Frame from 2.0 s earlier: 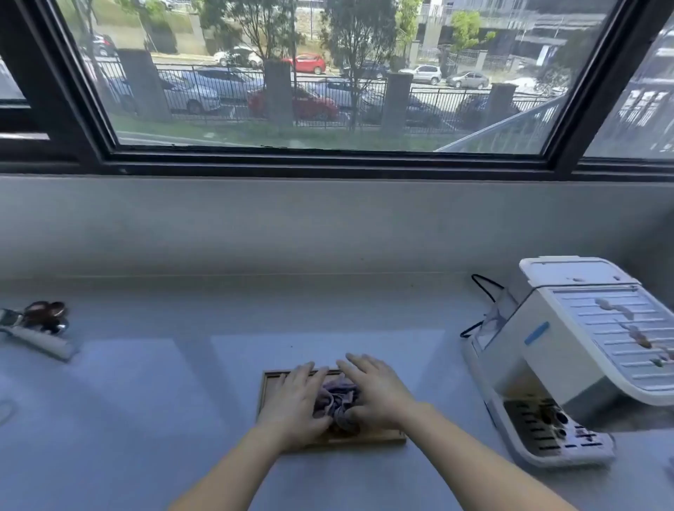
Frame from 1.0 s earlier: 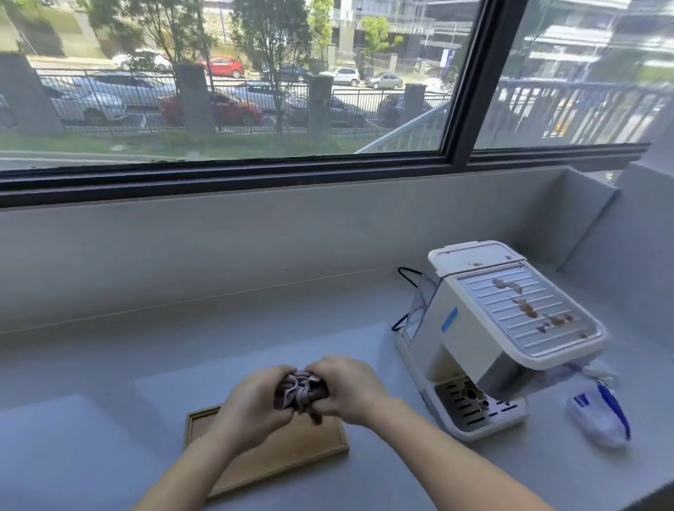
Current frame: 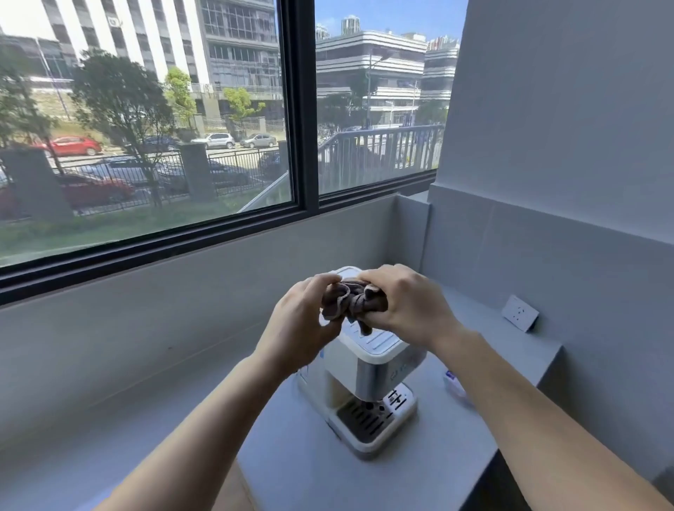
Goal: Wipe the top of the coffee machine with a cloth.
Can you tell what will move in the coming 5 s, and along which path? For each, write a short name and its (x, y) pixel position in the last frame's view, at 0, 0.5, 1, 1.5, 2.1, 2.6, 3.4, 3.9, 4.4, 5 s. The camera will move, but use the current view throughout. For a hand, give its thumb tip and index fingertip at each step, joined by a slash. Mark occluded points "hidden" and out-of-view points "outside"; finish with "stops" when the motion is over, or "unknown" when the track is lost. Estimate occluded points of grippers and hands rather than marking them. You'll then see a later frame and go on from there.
gray-purple cloth: (353, 302) (430, 293) (412, 307) (406, 319) (400, 319) (403, 311) (391, 317) (384, 312) (379, 297) (377, 304)
left hand: (336, 318)/(337, 280) (393, 330)/(383, 316) (385, 341)/(380, 345) stops
right hand: (358, 315)/(357, 285) (433, 308)/(435, 289) (408, 310)/(405, 290) (407, 327)/(401, 316) (398, 330)/(392, 320) (406, 315)/(400, 309) (399, 329)/(390, 325) (389, 320)/(378, 316) (381, 297)/(374, 297) (378, 306)/(372, 303)

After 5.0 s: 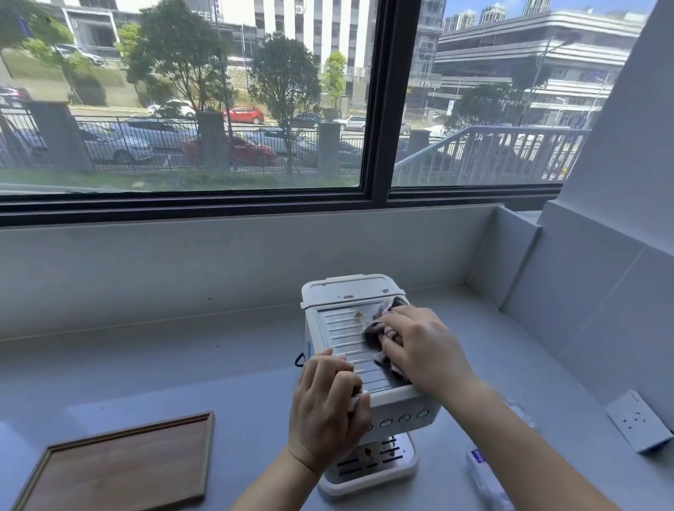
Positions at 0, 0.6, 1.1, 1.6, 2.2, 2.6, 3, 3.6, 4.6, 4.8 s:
gray-purple cloth: (384, 332) (349, 324) (386, 337) (351, 352) (349, 342) (350, 306) (359, 301) (335, 298) (335, 300) (409, 301)
left hand: (361, 382)/(354, 382) (359, 387)/(352, 383) (353, 390)/(341, 339) (352, 387)/(338, 317) (351, 338)/(349, 319) (355, 291)/(351, 281) (364, 289)/(362, 280) (334, 284)/(329, 280) (339, 287)/(343, 276) (416, 291)/(417, 282)
right hand: (382, 334)/(380, 328) (350, 327)/(339, 316) (382, 341)/(374, 329) (351, 372)/(345, 302) (374, 374)/(390, 309) (371, 353)/(387, 309) (373, 350)/(387, 310) (386, 349)/(386, 314) (399, 360)/(402, 354) (401, 362)/(403, 356)

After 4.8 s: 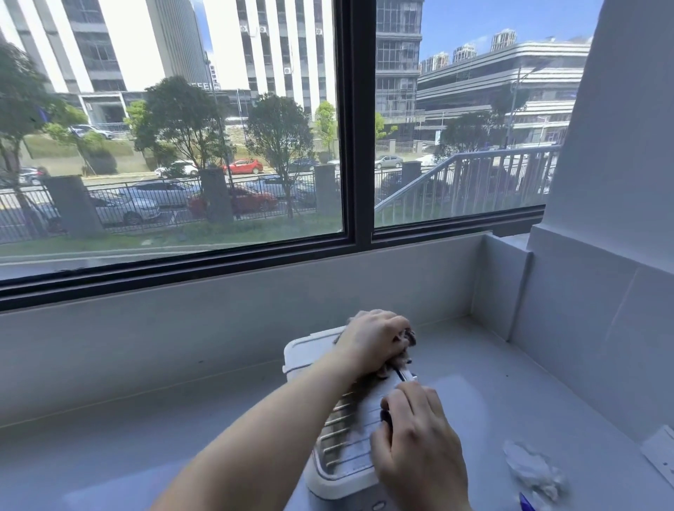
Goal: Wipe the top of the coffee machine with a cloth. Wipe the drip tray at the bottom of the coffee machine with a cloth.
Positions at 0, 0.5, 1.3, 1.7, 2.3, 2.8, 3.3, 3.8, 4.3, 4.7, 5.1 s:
gray-purple cloth: (398, 351) (291, 361) (319, 506) (348, 490) (408, 394) (448, 481) outside outside outside outside outside
left hand: (403, 340)/(404, 330) (285, 351)/(290, 344) (315, 487)/(302, 462) (352, 465)/(332, 440) (363, 431)/(359, 401) (360, 434)/(357, 401) outside/(291, 503) outside outside outside outside
right hand: (388, 428)/(390, 422) (388, 424)/(387, 420) (392, 420)/(387, 422) (382, 415)/(369, 397) (389, 392)/(394, 371) (430, 469)/(431, 446) outside outside outside outside outside

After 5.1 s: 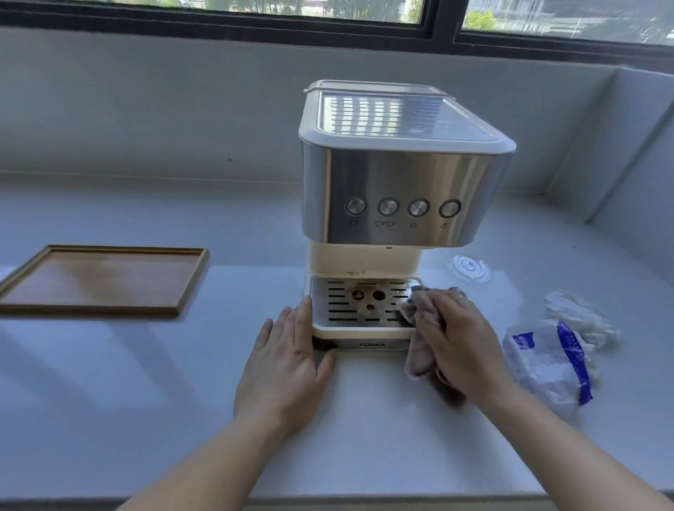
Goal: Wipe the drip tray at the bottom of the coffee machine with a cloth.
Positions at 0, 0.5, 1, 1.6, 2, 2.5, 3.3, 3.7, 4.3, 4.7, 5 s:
gray-purple cloth: (423, 335) (406, 317) (383, 325) (443, 300) (399, 294) (381, 298) (318, 288) (378, 282) (384, 279) (318, 296) (377, 291)
left hand: (330, 341)/(303, 289) (325, 333)/(307, 290) (325, 334)/(304, 291) (325, 330)/(304, 288) (326, 332)/(305, 289) (326, 333)/(306, 291) (325, 333)/(303, 291) (325, 332)/(299, 290) (324, 332)/(299, 290) (325, 334)/(308, 308) (325, 333)/(302, 295)
right hand: (420, 307)/(410, 305) (410, 303)/(401, 296) (386, 304)/(384, 293) (445, 267)/(450, 268) (390, 293)/(401, 296) (378, 306)/(373, 301) (325, 290)/(327, 293) (380, 284)/(385, 288) (396, 289)/(391, 298) (326, 298)/(318, 298) (381, 292)/(372, 288)

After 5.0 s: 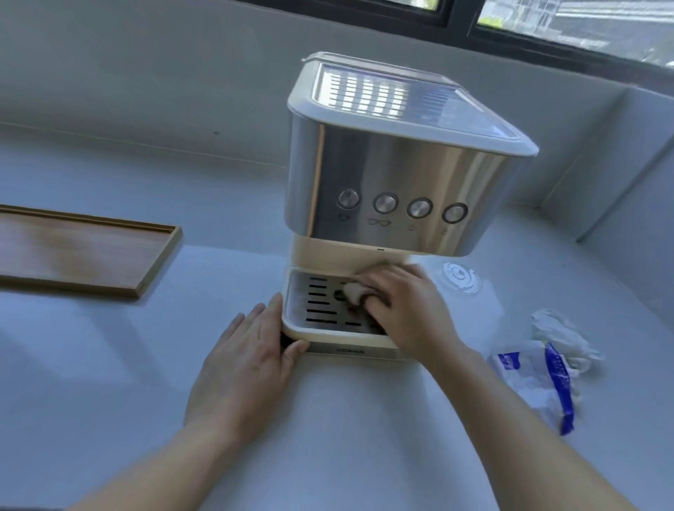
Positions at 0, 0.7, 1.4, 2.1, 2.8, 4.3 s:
gray-purple cloth: (361, 293) (362, 303) (369, 292) (413, 312) (281, 328) (269, 371)
left hand: (300, 335)/(279, 289) (299, 336)/(277, 289) (300, 335)/(279, 291) (299, 334)/(279, 291) (269, 328)/(243, 262) (257, 395)/(269, 381)
right hand: (366, 294)/(357, 289) (376, 312)/(356, 287) (371, 297)/(362, 284) (410, 320)/(407, 297) (277, 343)/(278, 260) (321, 350)/(345, 305)

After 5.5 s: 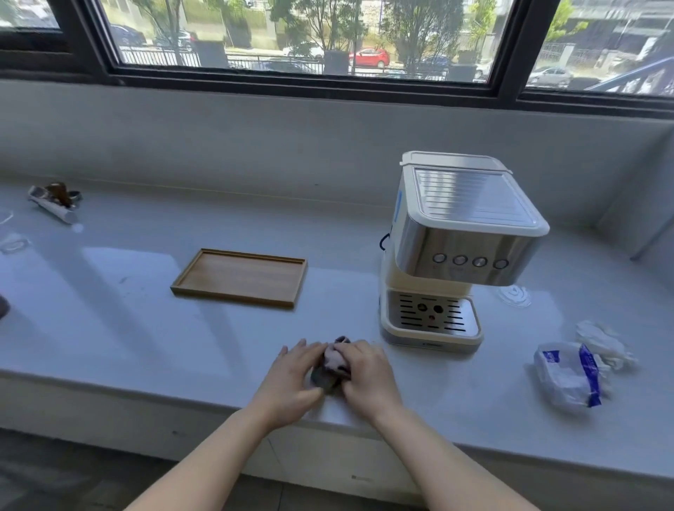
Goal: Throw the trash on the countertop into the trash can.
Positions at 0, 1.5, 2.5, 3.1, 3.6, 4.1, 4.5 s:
gray-purple cloth: (333, 363) (248, 356) (254, 355) (239, 357) stops
left hand: (321, 384)/(330, 345) (203, 350)/(198, 347) (211, 347)/(221, 326) (335, 361)/(341, 334) (504, 437)/(500, 398) (584, 414)/(573, 386) (606, 415)/(593, 367)
right hand: (346, 377)/(333, 352) (226, 364)/(231, 332) (233, 359)/(244, 321) (360, 385)/(377, 341) (539, 449)/(552, 396) (638, 425)/(640, 397) (629, 389)/(617, 365)

